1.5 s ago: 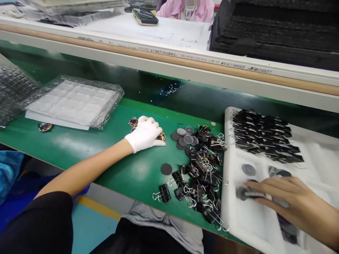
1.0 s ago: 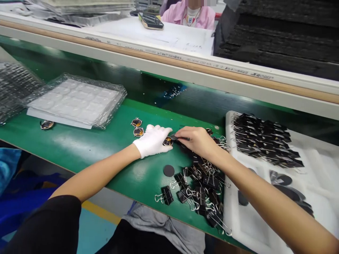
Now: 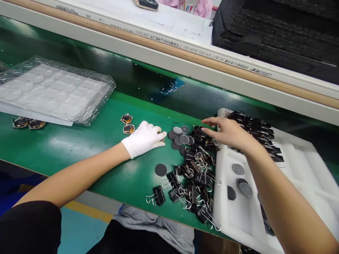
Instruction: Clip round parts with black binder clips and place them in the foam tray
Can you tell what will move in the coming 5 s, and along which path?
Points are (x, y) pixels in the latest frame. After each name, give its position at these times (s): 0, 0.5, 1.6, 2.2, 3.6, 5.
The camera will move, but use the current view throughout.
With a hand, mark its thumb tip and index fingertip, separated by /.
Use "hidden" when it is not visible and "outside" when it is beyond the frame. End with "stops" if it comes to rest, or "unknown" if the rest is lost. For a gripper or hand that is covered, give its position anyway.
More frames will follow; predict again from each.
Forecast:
round gold-and-black part: (160, 139) (160, 138) (153, 127) (157, 128) (159, 126) (157, 124)
dark gray disc: (160, 136) (159, 137) (153, 126) (156, 127) (159, 125) (157, 123)
black binder clip: (198, 131) (206, 125) (163, 126) (165, 127) (152, 124) (152, 122)
black binder clip: hidden hidden hidden hidden (182, 116) (164, 124)
left hand: (164, 143)/(161, 137) (160, 140)/(162, 126) (152, 131)/(151, 113) (157, 130)/(156, 114) (154, 128)/(151, 117) (151, 126)/(150, 119)
right hand: (204, 128)/(200, 125) (207, 118)/(208, 121) (156, 101)/(156, 103) (166, 100)/(162, 105) (183, 114)/(178, 115) (168, 99)/(164, 104)

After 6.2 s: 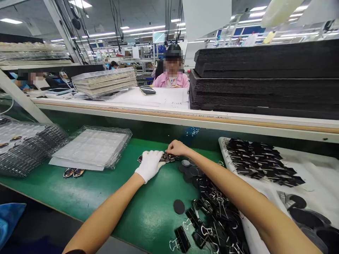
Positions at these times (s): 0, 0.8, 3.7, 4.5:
round gold-and-black part: (168, 158) (176, 167) hidden hidden
round gold-and-black part: hidden (144, 166) (154, 168) (162, 171)
dark gray disc: (168, 157) (176, 166) hidden hidden
dark gray disc: hidden hidden (214, 177) (163, 171)
black binder clip: (164, 157) (170, 166) hidden hidden
black binder clip: (172, 157) (183, 166) hidden hidden
left hand: (164, 162)/(163, 155) (164, 162)/(166, 157) (154, 176)/(156, 165) (168, 178)/(160, 167)
right hand: (166, 150)/(168, 154) (183, 171)/(191, 174) (210, 174)/(203, 171) (171, 173)/(167, 179)

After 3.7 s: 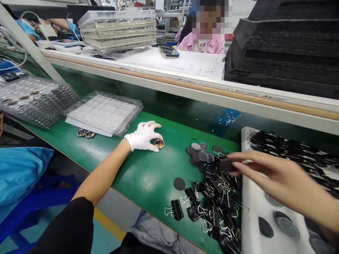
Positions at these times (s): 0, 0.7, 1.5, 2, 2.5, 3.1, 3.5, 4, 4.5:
round gold-and-black part: (159, 143) (167, 148) (171, 146) (167, 141) (168, 141) (170, 143) (172, 145) (174, 147) (173, 144)
dark gray disc: (226, 165) (169, 147) (171, 146) (167, 141) (169, 141) (174, 140) (174, 143) (174, 146) (173, 143)
black binder clip: hidden hidden (197, 157) (175, 141) (178, 144) (178, 142) (177, 141) (175, 140) (167, 141)
black binder clip: hidden hidden hidden hidden hidden hidden hidden (206, 186) (187, 141)
left hand: (158, 150)/(162, 140) (172, 155)/(166, 143) (173, 152)/(170, 142) (170, 145)/(163, 138) (171, 146)/(164, 139) (174, 145)/(171, 137) (175, 146)/(169, 138) (170, 154)/(174, 136) (171, 150)/(168, 137)
right hand: (223, 161)/(215, 156) (177, 151)/(171, 155) (196, 151)/(200, 158) (172, 138)/(173, 134) (176, 122)/(179, 125) (179, 121)/(180, 123) (181, 116)/(181, 117) (210, 189)/(212, 188) (190, 138)/(194, 145)

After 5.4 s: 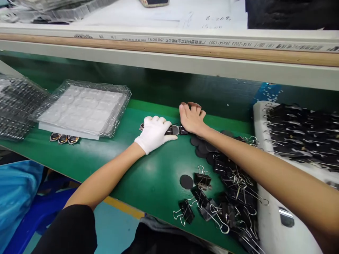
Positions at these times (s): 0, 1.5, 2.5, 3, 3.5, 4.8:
round gold-and-black part: (175, 131) (193, 146) (200, 157) outside outside hidden
dark gray disc: (175, 130) (194, 145) (200, 156) outside outside hidden
black binder clip: (169, 131) (185, 145) (192, 156) outside outside hidden
black binder clip: (183, 130) (203, 146) (209, 156) outside outside hidden
black binder clip: (186, 211) (186, 211) (186, 211) (186, 211) hidden (186, 198)
left hand: (176, 137)/(167, 127) (179, 127)/(179, 147) (193, 153)/(187, 157) (183, 138)/(183, 143) (188, 132)/(183, 137) (198, 215)/(201, 182)
right hand: (181, 106)/(180, 104) (201, 150)/(200, 140) (210, 163)/(207, 150) outside outside (304, 208)/(284, 188)

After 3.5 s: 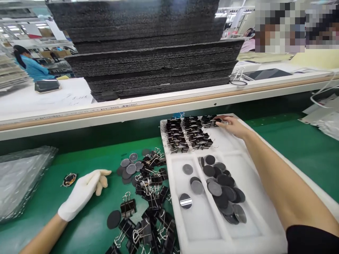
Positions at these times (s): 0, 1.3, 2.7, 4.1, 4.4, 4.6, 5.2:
round gold-and-black part: (69, 179) (69, 179) (65, 186) (86, 182) (91, 180) (92, 180) (94, 181)
dark gray disc: hidden (168, 187) hidden (83, 183) (88, 181) (89, 181) (91, 181)
black binder clip: hidden hidden hidden (127, 201) (111, 183) (103, 174) (100, 178)
black binder clip: hidden (113, 246) (117, 223) stops
left hand: (101, 172)/(109, 175) outside/(125, 215) (72, 188)/(68, 185) (88, 186)/(86, 177) (94, 185)/(88, 168) (95, 184)/(90, 176) (97, 185)/(91, 179)
right hand: (214, 122)/(215, 121) (163, 196)/(147, 188) (129, 212)/(124, 201) (124, 203)/(130, 200) unknown

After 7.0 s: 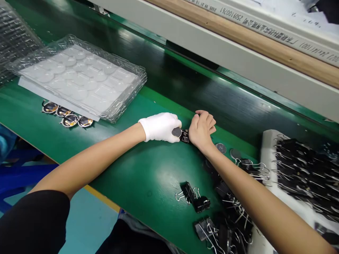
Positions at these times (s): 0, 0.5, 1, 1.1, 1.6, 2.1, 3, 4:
round gold-and-black part: (177, 133) (180, 135) (177, 135) (176, 138) (178, 140) (174, 130) (172, 133) (173, 137)
dark gray disc: (177, 132) (179, 134) (176, 134) (176, 137) (178, 139) (174, 129) (172, 132) (173, 136)
black binder clip: (185, 136) (186, 135) (185, 133) (182, 131) (173, 132) (167, 124) (164, 128) (165, 133)
black binder clip: (189, 192) (189, 192) (189, 192) (189, 192) (181, 166) (186, 141) (181, 142) (182, 139)
left hand: (178, 139)/(174, 132) (182, 142)/(180, 132) (180, 144)/(186, 119) (178, 147)/(187, 119) (172, 142)/(176, 124) (165, 133)/(171, 117) (164, 137)/(169, 125) (163, 141)/(164, 131)
right hand: (197, 116)/(195, 114) (197, 116)/(195, 116) (210, 117)/(206, 113) (208, 141)/(203, 135) (195, 174)/(187, 176) (190, 141)/(190, 152) (179, 147)/(179, 126) (186, 115)/(185, 111)

